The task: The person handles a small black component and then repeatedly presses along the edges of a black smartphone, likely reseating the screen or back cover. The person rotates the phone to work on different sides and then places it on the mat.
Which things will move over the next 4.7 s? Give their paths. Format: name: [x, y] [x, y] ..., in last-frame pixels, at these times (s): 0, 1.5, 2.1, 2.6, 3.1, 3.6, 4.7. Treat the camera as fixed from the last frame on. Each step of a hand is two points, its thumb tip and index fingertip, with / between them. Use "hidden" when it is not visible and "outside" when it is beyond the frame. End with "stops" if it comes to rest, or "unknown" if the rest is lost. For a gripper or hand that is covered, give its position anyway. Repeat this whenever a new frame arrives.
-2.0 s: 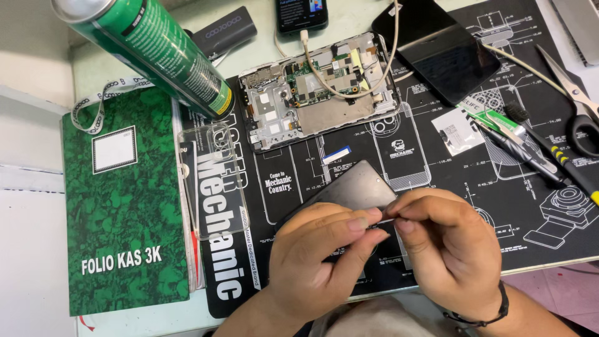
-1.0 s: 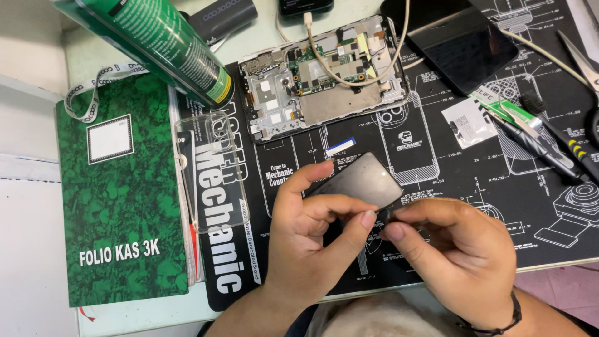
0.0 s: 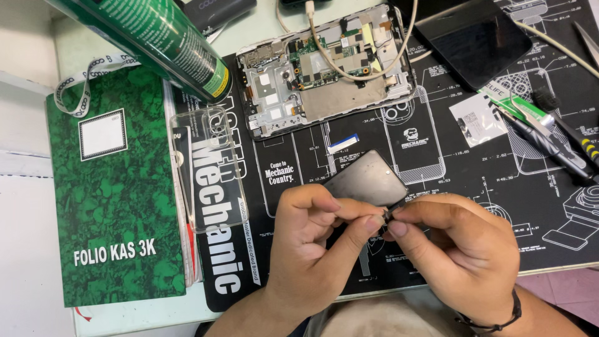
left hand: [369, 224]/[337, 203] [367, 223]/[336, 209] [368, 224]/[336, 210] [366, 223]/[335, 210] [368, 222]/[330, 203] [370, 223]/[330, 205] [368, 226]/[326, 207]

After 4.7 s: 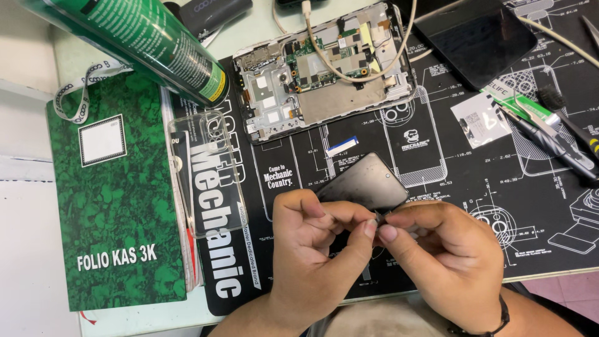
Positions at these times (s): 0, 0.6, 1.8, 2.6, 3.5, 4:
thin dark metallic button strip: [381, 219] [381, 221] [409, 170] hidden hidden [399, 226]
left hand: [368, 231]/[325, 212] [367, 230]/[325, 213] [355, 210]/[325, 194] [338, 185]/[314, 181] [386, 235]/[377, 220] [388, 243]/[344, 192]
right hand: [390, 234]/[394, 222] [390, 233]/[395, 225] [428, 201]/[427, 189] [426, 191]/[423, 176] [418, 245]/[418, 220] [413, 237]/[417, 221]

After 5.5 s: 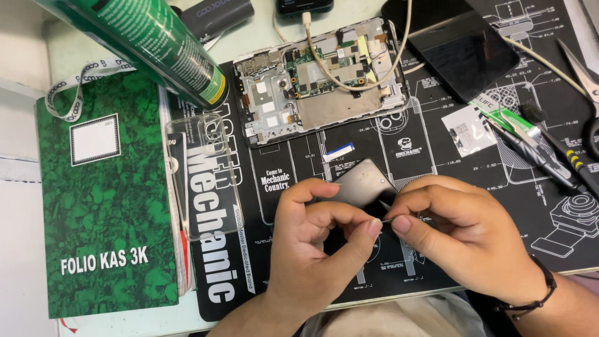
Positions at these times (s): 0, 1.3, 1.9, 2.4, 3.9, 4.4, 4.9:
left hand: [371, 233]/[332, 190] [367, 229]/[328, 181] [366, 226]/[327, 187] [367, 228]/[330, 198] [375, 232]/[329, 202] [375, 231]/[329, 204] [375, 231]/[331, 207]
right hand: [399, 225]/[397, 221] [413, 217]/[404, 210] [396, 229]/[401, 218] [396, 228]/[400, 221] [397, 236]/[405, 224] stops

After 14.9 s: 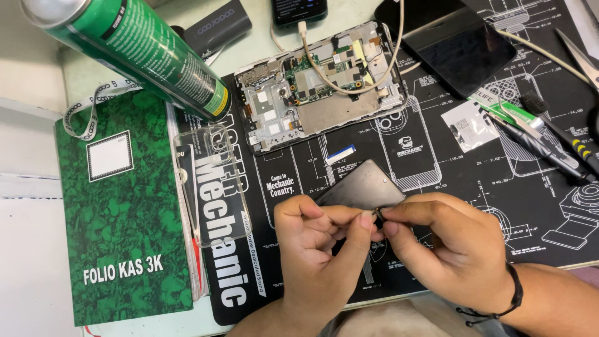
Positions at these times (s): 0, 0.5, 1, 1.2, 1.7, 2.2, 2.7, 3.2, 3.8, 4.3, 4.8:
black smartphone: [355, 198] [355, 198] [355, 198] [355, 198] [355, 198] [349, 206] [329, 189] [327, 180] [339, 188] stops
thin dark metallic button strip: [380, 216] [379, 217] [445, 166] [427, 171] [387, 182] [417, 149] [423, 149] [363, 190] [380, 164] [394, 164] [394, 169]
small black button piece: [375, 213] [373, 213] [370, 198] [373, 196] hidden hidden hidden hidden hidden hidden hidden
left hand: [365, 223]/[324, 209] [364, 221]/[326, 209] [356, 208]/[323, 194] [358, 203]/[328, 190] [374, 206]/[334, 178] [365, 249]/[345, 177] [352, 211]/[293, 148] [365, 206]/[306, 150] [376, 214]/[312, 165] [383, 219]/[318, 168] [386, 220]/[319, 169]
right hand: [391, 226]/[396, 214] [390, 227]/[393, 215] [455, 174]/[455, 163] [438, 186]/[443, 175] [403, 191]/[406, 182] [429, 149]/[432, 143] [438, 147]/[436, 144] [383, 200]/[382, 191] [407, 165]/[389, 170] [416, 162]/[403, 171] [419, 164]/[404, 173]

